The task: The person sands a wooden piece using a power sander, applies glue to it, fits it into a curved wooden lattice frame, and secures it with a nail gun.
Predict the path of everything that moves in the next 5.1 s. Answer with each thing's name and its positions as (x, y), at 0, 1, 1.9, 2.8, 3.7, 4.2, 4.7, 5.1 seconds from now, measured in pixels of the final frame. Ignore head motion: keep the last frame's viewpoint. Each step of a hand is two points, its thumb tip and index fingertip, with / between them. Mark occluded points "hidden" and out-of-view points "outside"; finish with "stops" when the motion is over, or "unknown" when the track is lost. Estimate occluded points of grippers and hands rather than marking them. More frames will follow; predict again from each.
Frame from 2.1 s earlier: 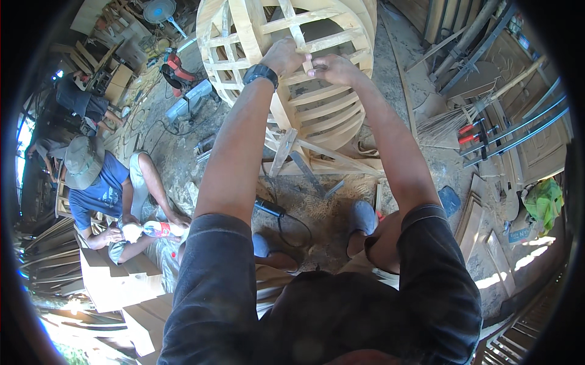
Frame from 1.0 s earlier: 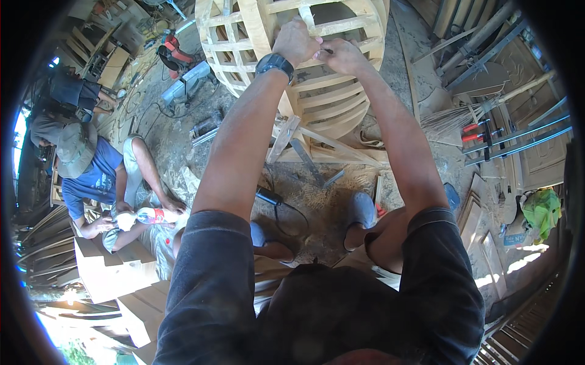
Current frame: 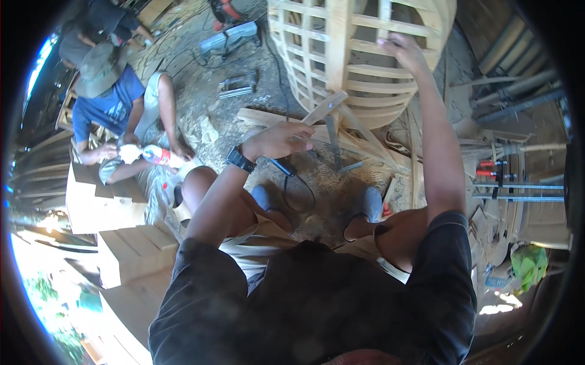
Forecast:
left hand: (311, 146)/(313, 133) (385, 41)/(378, 38) (379, 24)/(373, 35) (382, 33)/(376, 35) (386, 26)/(378, 39) (387, 26)/(381, 39) (393, 29)/(392, 41) (375, 38)/(373, 43)
right hand: (378, 41)/(385, 42) (375, 23)/(375, 26) (380, 21)/(393, 12) (400, 38)/(401, 31) (371, 41)/(378, 43) (370, 37)/(377, 40) (376, 44)/(387, 41) (375, 60)/(384, 51)

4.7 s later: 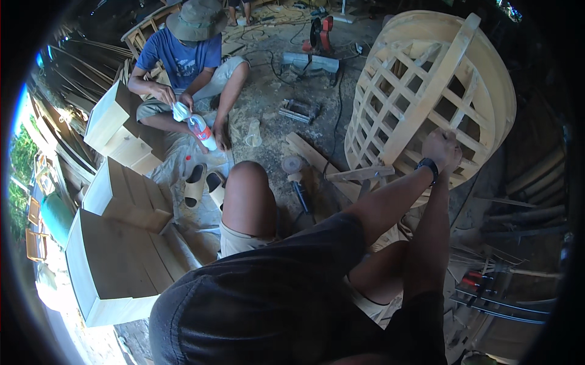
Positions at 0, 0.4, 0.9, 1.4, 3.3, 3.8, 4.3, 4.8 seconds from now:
small wooden block: hidden hidden (344, 157) (382, 160) (379, 176) (378, 177) (378, 175) (378, 167)
red and white glue bottle: (376, 313) (376, 313) (376, 313) (377, 300) (432, 133) (431, 135) (431, 136) (447, 144)
left hand: (453, 131)/(448, 140) (437, 133)/(433, 136) (346, 150)/(348, 153) (382, 171)/(387, 155) (383, 185)/(384, 168) (383, 186)/(385, 169) (381, 185)/(383, 167) (383, 177)/(383, 162)
right hand: (432, 134)/(441, 135) (427, 149)/(436, 145) (377, 306)/(366, 302) (381, 306)/(378, 300) (475, 94)/(473, 90) (478, 95)/(469, 91) (479, 93)/(466, 91) (491, 126)/(473, 117)

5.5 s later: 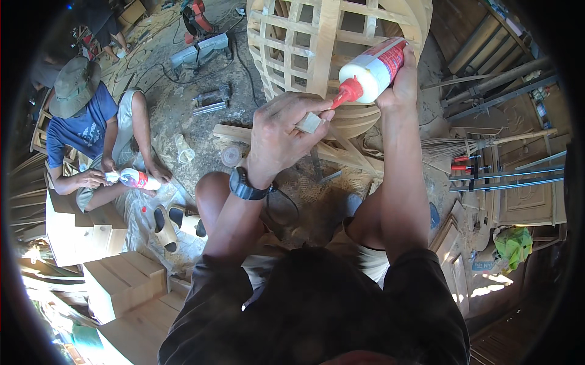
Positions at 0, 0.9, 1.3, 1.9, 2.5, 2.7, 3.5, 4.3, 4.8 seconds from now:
small wooden block: (309, 122) (311, 116) (321, 118) (319, 111) (314, 111) (316, 108) (313, 105) (310, 102) (306, 99)
red and white glue bottle: (375, 70) (379, 71) (373, 72) (373, 72) (376, 70) (376, 70) (384, 70) (383, 69) (388, 71)
left hand: (328, 116)/(328, 104) (333, 117)/(335, 106) (314, 114)/(338, 116) (322, 114)/(342, 110) (329, 105)/(340, 103) (328, 100)/(342, 97) (343, 93)/(338, 84) (340, 89)/(332, 85) (342, 91)/(340, 80)
right hand: (408, 48)/(389, 42) (415, 51)/(394, 45) (405, 48)/(387, 44) (405, 51)/(386, 46) (410, 54)/(389, 47) (413, 56)/(391, 46) (424, 61)/(404, 44) (425, 65)/(405, 45) (430, 65)/(410, 46)

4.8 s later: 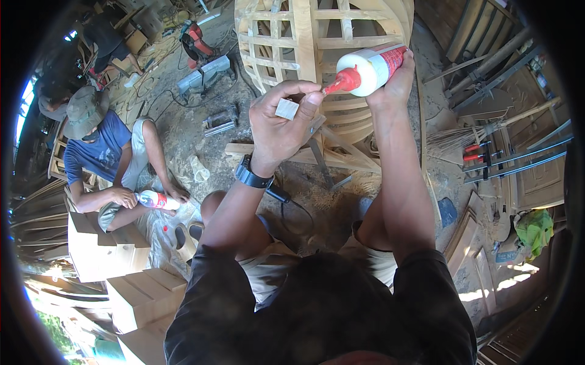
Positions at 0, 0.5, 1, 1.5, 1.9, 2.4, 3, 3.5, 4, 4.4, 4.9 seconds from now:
small wooden block: (286, 109) (305, 105) (317, 117) (327, 115) (325, 116) (324, 115) (315, 105) (302, 93) (297, 88) (289, 87) (256, 79)
red and white glue bottle: (371, 68) (393, 50) (395, 22) (379, 39) (381, 38) (378, 42) (401, 36) (397, 37) (398, 35) (388, 36) (494, 117)
left hand: (317, 97)/(314, 86) (320, 110)/(325, 98) (315, 115)/(331, 101) (335, 127)/(330, 109) (334, 125)/(328, 109) (336, 124)/(328, 108) (319, 111)/(320, 101) (284, 91)/(296, 94) (283, 91)/(294, 90) (274, 90)/(289, 89) (234, 85)/(256, 77)
right hand: (411, 54)/(386, 40) (445, 30)/(412, 14) outside outside outside outside (493, 23)/outside (503, 44)/outside (514, 69)/(490, 13) (500, 87)/(482, 9) (523, 148)/(511, 121)

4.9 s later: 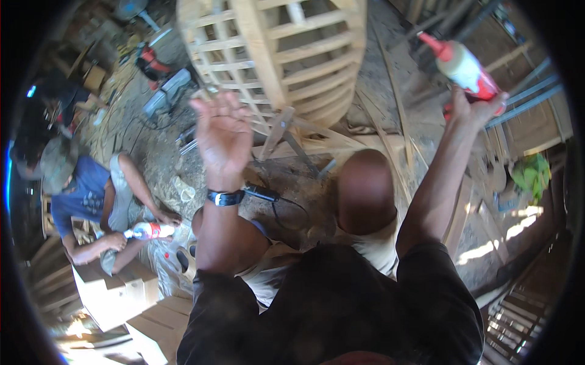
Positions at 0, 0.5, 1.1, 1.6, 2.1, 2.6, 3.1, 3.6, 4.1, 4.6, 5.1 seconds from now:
small wooden block: (207, 94) (216, 96) (253, 89) (249, 95) (233, 99) (271, 99) (278, 97) (297, 50) (298, 47) stops
red and white glue bottle: (466, 70) (432, 188) (396, 203) (397, 211) (423, 186) (424, 187) (421, 188) hidden hidden hidden (435, 178)
left hand: (186, 108)/(206, 92) (203, 102)/(220, 91) (247, 94)/(250, 80) (245, 97)/(247, 86) (232, 101)/(234, 88) (260, 96)/(261, 89) (275, 102)/(275, 95) (302, 55)/(299, 54) (300, 51)/(300, 49) (300, 48)/(301, 45) (300, 50)/(302, 44)
right hand: (504, 97)/(485, 71) (447, 197)/(441, 184) (402, 202)/(398, 196) (405, 205)/(399, 200) (431, 184)/(427, 177) (427, 182)/(421, 177) (426, 190)/(420, 187) (358, 42)/(351, 38) (306, 56)/(302, 49) (305, 50)/(307, 49) (304, 49)/(311, 51)

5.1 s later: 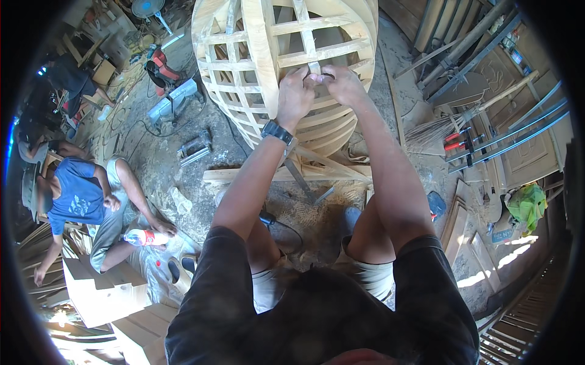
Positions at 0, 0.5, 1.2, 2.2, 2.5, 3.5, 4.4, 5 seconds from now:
left hand: (312, 77)/(315, 70) (311, 76)/(312, 74) (310, 73)/(309, 72) (312, 68)/(305, 70) (307, 73)/(304, 67) (320, 77)/(311, 76) (311, 72)/(307, 68) (313, 76)/(303, 75)
right hand: (316, 76)/(323, 79) (319, 76)/(320, 78) (317, 74)/(321, 74) (312, 79)/(313, 73) (315, 69)/(317, 65) (316, 63)/(321, 70) (316, 69)/(314, 72) (306, 65)/(309, 70)

